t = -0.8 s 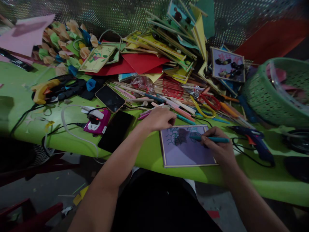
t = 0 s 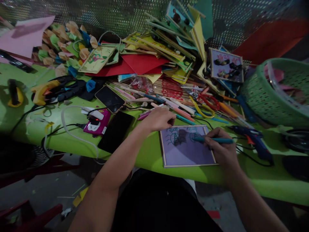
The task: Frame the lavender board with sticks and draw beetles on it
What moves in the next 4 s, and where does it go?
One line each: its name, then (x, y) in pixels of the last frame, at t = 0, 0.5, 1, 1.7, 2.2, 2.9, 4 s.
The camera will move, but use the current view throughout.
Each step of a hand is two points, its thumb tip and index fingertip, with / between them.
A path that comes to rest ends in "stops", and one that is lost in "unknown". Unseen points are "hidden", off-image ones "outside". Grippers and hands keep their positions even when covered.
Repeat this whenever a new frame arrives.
teal marker pen: (214, 140) (211, 140) (210, 140) (227, 135) (220, 135) (219, 134) (222, 137)
right hand: (203, 136)/(208, 139) (200, 138)/(205, 139) (199, 138)/(205, 140) (215, 131)/(221, 133) (211, 132)/(215, 133) (211, 131)/(215, 133) (212, 132)/(218, 136)

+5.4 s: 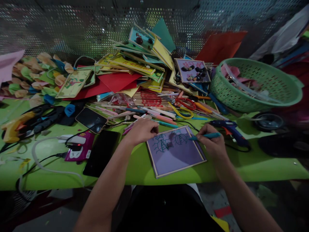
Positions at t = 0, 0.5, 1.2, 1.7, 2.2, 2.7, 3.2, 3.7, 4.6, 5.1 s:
teal marker pen: (204, 137) (202, 136) (208, 137) (217, 131) (217, 131) (220, 128) stops
left hand: (154, 134)/(156, 135) (154, 134)/(157, 135) (153, 133)/(156, 135) (156, 132)/(155, 134) (159, 133)/(158, 134) (158, 133)/(157, 135) (154, 135)/(154, 136) (147, 129)/(148, 129) (143, 128)/(148, 124) (145, 121)/(147, 118)
right hand: (197, 135)/(201, 138) (195, 135)/(199, 138) (200, 134)/(204, 136) (208, 128)/(211, 128) (207, 126)/(209, 126) (211, 125)/(212, 124) (215, 124)/(213, 123) (213, 126)/(213, 124) stops

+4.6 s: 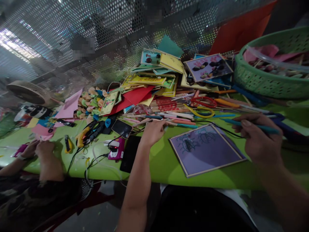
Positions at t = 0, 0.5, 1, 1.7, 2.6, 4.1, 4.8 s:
teal marker pen: (250, 126) (250, 126) (249, 126) (248, 128) (220, 162) (223, 167) (222, 162)
left hand: (162, 131)/(167, 127) (163, 124)/(165, 122) (160, 120)/(159, 116) (176, 137)/(176, 136) stops
right hand: (239, 122)/(238, 119) (239, 122)/(239, 120) (239, 122)/(237, 120) (237, 127)/(237, 124) (208, 160)/(213, 162) (210, 164)/(215, 166) (209, 158)/(214, 162)

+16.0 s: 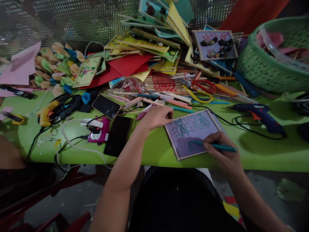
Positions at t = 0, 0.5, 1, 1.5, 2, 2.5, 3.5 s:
teal marker pen: (215, 146) (211, 147) (213, 147) (210, 147) (209, 147) (206, 148) (211, 150)
right hand: (202, 142)/(207, 144) (200, 143)/(203, 145) (201, 143)/(205, 145) (199, 144)/(203, 145) (198, 144)/(202, 146) (197, 147)/(201, 148) (200, 148)/(205, 151)

